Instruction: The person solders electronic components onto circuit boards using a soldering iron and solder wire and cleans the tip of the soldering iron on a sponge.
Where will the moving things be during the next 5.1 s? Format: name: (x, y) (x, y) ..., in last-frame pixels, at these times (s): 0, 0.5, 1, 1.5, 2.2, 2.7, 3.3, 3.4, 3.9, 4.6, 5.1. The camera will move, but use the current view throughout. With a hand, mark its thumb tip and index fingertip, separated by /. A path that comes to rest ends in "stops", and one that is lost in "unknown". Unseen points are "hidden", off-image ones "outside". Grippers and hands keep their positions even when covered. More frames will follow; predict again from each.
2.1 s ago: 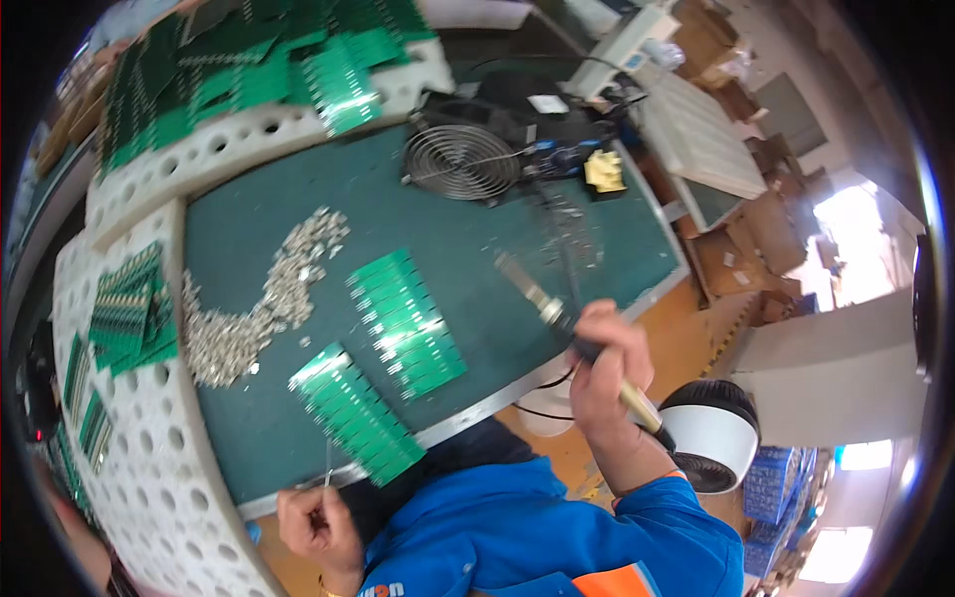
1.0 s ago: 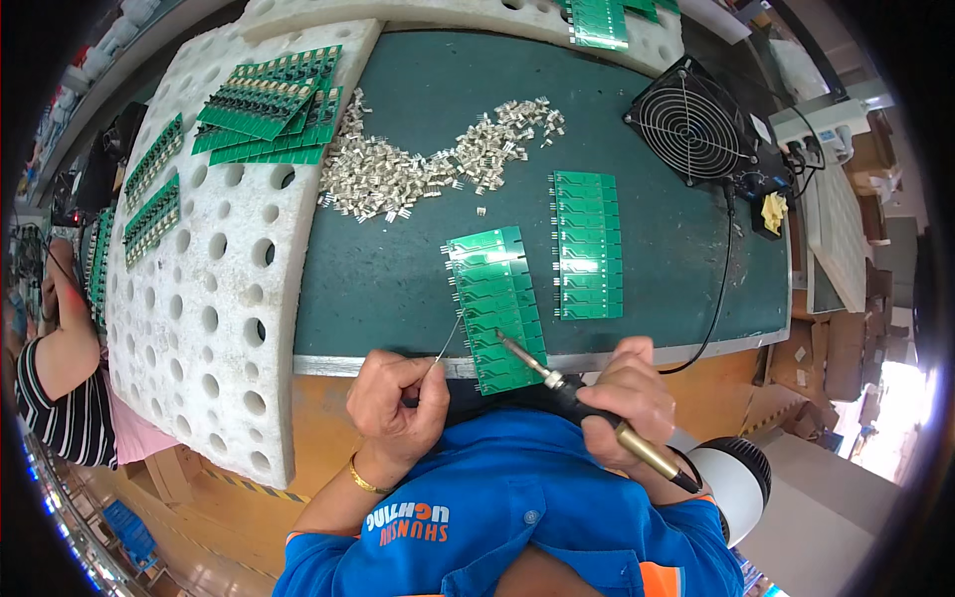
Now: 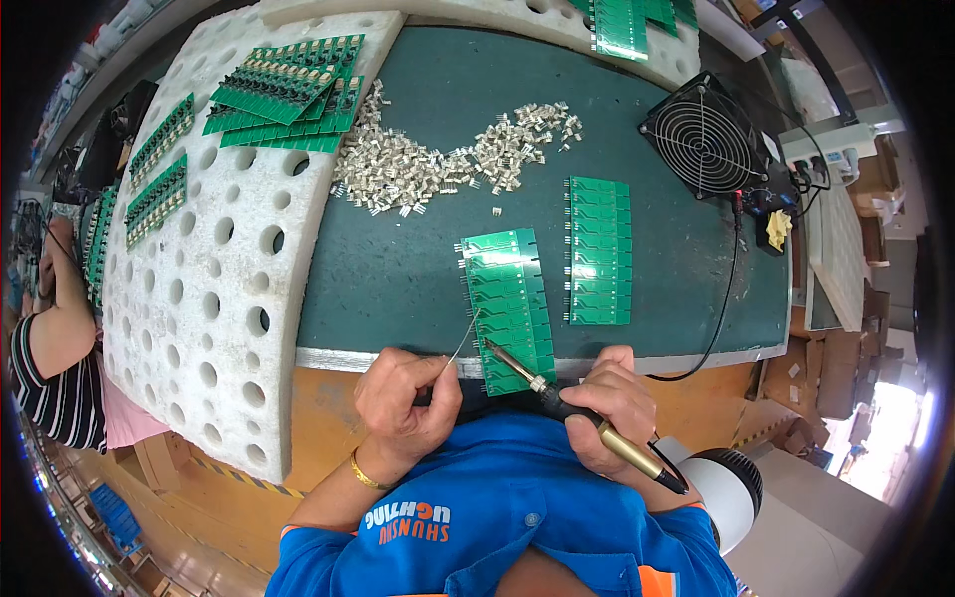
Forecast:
soldering iron: (575, 410) (567, 419) (587, 423) (577, 421) (574, 423) (579, 418) (578, 418) (578, 418) (576, 418) (570, 431) (564, 440)
solder wire: (463, 340) (465, 342) (456, 350) (461, 390) stops
left hand: (445, 361)/(442, 367) (447, 363)/(445, 365) (443, 373)/(436, 373) (451, 400)/(449, 403) (454, 398)/(449, 405) stops
right hand: (554, 419)/(568, 395) (547, 424)/(560, 402) (572, 430)/(584, 409) (562, 425)/(570, 409) (558, 427)/(568, 410) (562, 418)/(572, 404) (560, 419)/(570, 405) (559, 419)/(570, 404) (560, 418)/(569, 405) (547, 438)/(562, 416) (534, 460)/(555, 423)

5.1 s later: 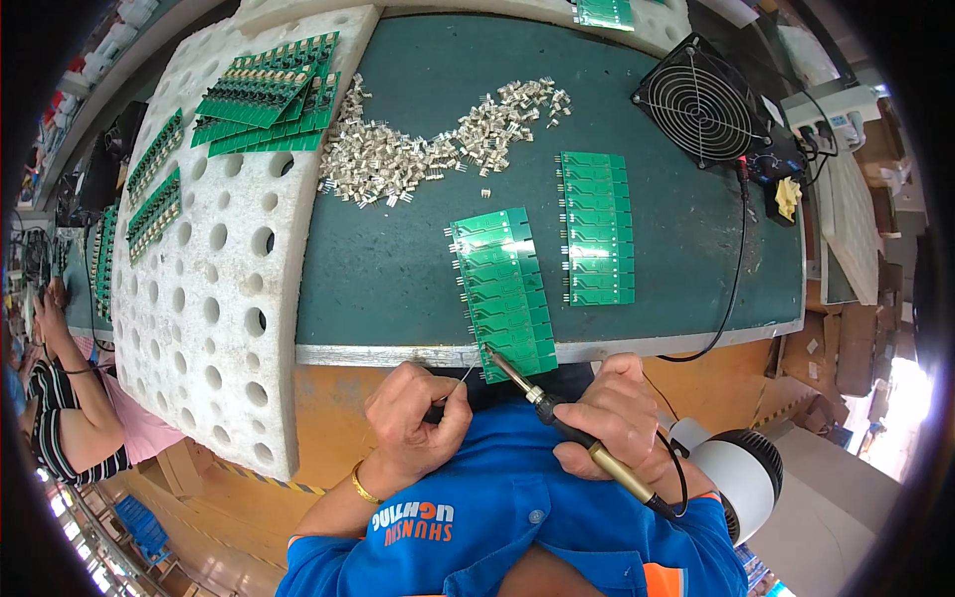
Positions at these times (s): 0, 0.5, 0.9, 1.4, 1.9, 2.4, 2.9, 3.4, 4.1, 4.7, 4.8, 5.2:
right hand: (539, 450)/(558, 410) (537, 458)/(557, 415) (538, 458)/(557, 415) (546, 457)/(564, 419) (556, 439)/(566, 414) (557, 432)/(566, 413) (557, 429)/(567, 414) (558, 435)/(566, 417) (552, 445)/(563, 425) stops

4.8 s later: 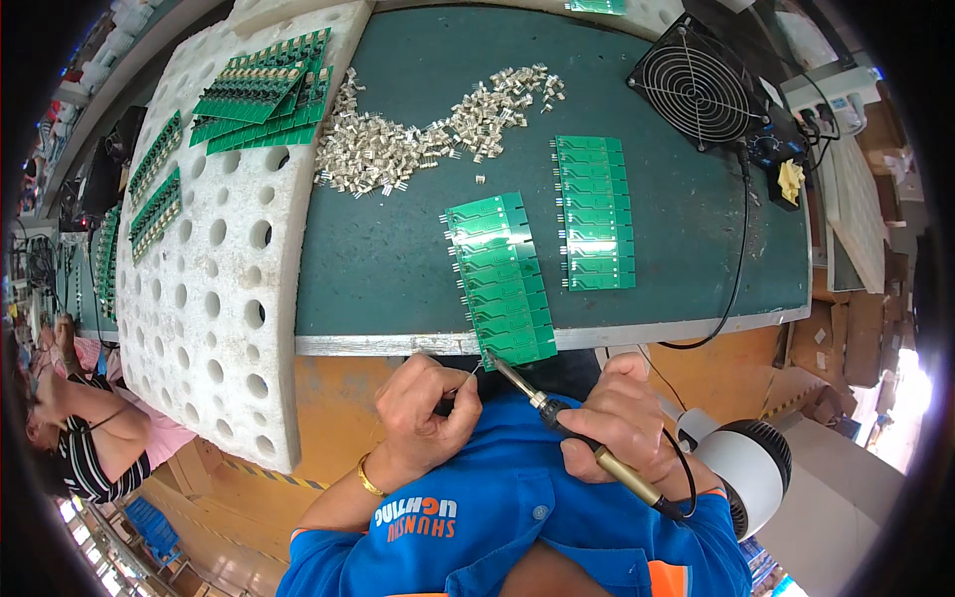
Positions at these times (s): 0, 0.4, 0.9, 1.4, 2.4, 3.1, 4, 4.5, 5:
solder wire: (476, 369) (477, 367) (478, 365) (478, 364) (451, 368) (476, 371) stops
left hand: (470, 377)/(464, 384) (469, 377)/(465, 384) (470, 374)/(465, 383) (470, 373)/(466, 382) (453, 378)/(444, 381) (469, 380)/(459, 389) stops

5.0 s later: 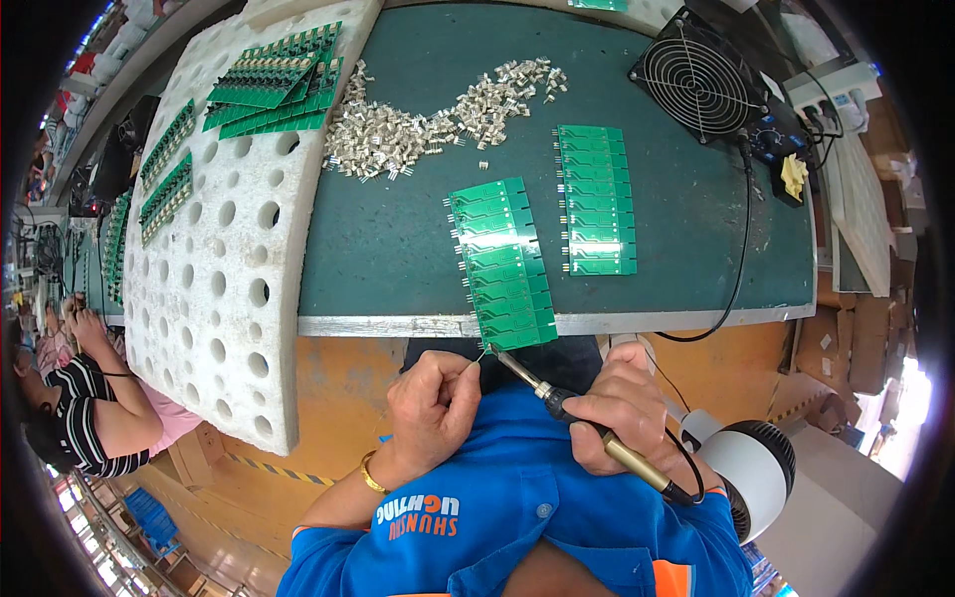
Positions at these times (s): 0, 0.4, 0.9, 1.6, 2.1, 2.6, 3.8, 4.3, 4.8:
soldering iron: (582, 419) (580, 421) (586, 413) (573, 358) (578, 365) (591, 401) (584, 404) stops
left hand: (474, 366)/(464, 374) (474, 366)/(464, 375) (479, 366)/(461, 371) (492, 351)/(468, 356) (495, 351)/(472, 349) (464, 351)/(455, 351) (469, 351)/(460, 352) stops
right hand: (564, 418)/(570, 404) (564, 420)/(569, 407) (561, 433)/(571, 401) (538, 422)/(542, 362) (551, 425)/(552, 370) (571, 420)/(573, 389) (567, 401)/(564, 389) (564, 410)/(563, 396) (565, 411)/(563, 396)

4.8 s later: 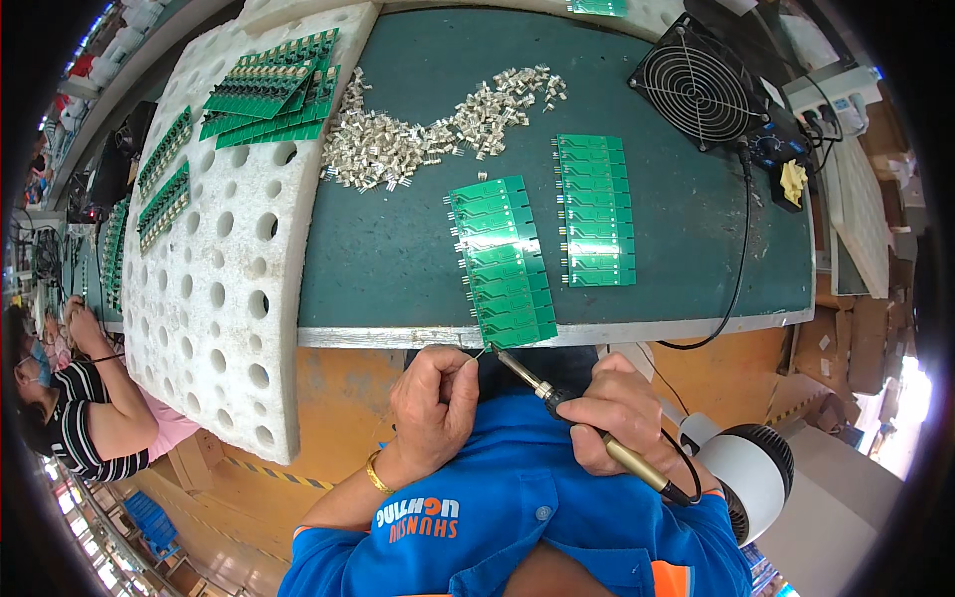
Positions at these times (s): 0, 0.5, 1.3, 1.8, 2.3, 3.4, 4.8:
soldering iron: (579, 418) (578, 419) (582, 418) (588, 416) (595, 413) (559, 339) (565, 337)
solder wire: (480, 354) (480, 354) (478, 355) (466, 355) (456, 362) (451, 354) (461, 345)
left hand: (471, 362)/(461, 363) (470, 362)/(461, 364) (469, 363)/(459, 368) (457, 363)/(447, 364) (461, 364)/(448, 364) (466, 348)/(471, 339) (478, 350)/(479, 356)
right hand: (564, 420)/(562, 407) (566, 423)/(563, 411) (569, 424)/(566, 412) (573, 419)/(572, 404) (579, 429)/(579, 401) (543, 353)/(532, 337) (523, 361)/(541, 343)

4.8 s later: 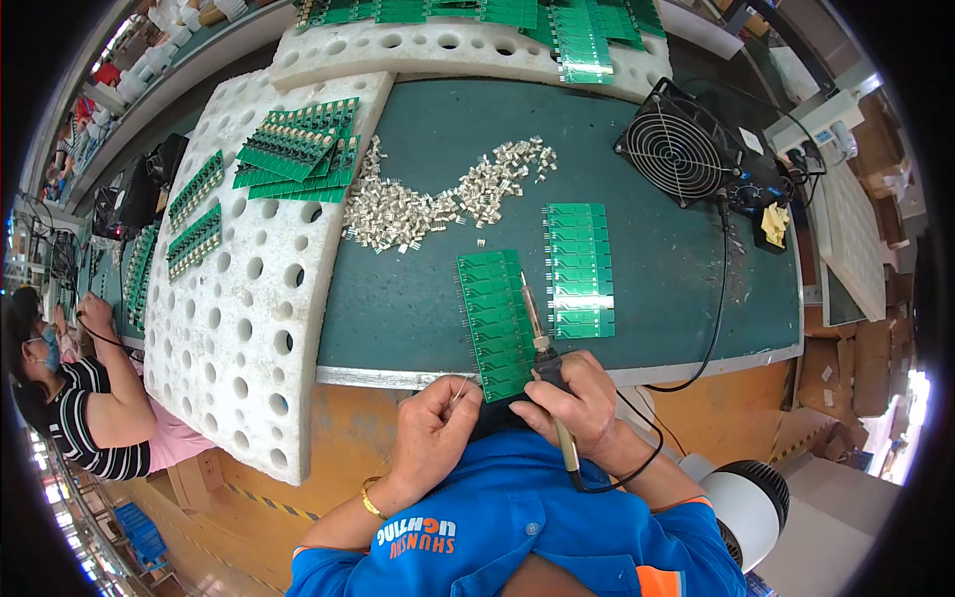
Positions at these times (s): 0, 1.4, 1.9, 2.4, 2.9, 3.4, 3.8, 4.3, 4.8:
soldering iron: (552, 382) (564, 400) (562, 396) (582, 395) (553, 387) (546, 392) (553, 348) (508, 267) (526, 277)
solder wire: (461, 388) (464, 410) (466, 410) (464, 409) (467, 407) (471, 402) (475, 397) (446, 402) hidden
green circuit board panel: (497, 324) (501, 339) (502, 340) (503, 340) (501, 339) (499, 340) (500, 337) (503, 352) (509, 363)
left hand: (475, 393)/(477, 398) (489, 420)/(486, 420) (487, 420)/(484, 423) (485, 419)/(484, 423) (486, 419)/(488, 419) (494, 414)/(492, 412) (502, 414)/(495, 407) (476, 420)/(477, 414) (477, 434)/(473, 426)
right hand: (515, 403)/(529, 387) (554, 416)/(550, 392) (553, 409)/(549, 387) (587, 414)/(569, 385) (514, 431)/(531, 388) (515, 420)/(524, 391) (524, 373)/(533, 342) (505, 289)/(490, 252) (502, 309)/(501, 261)

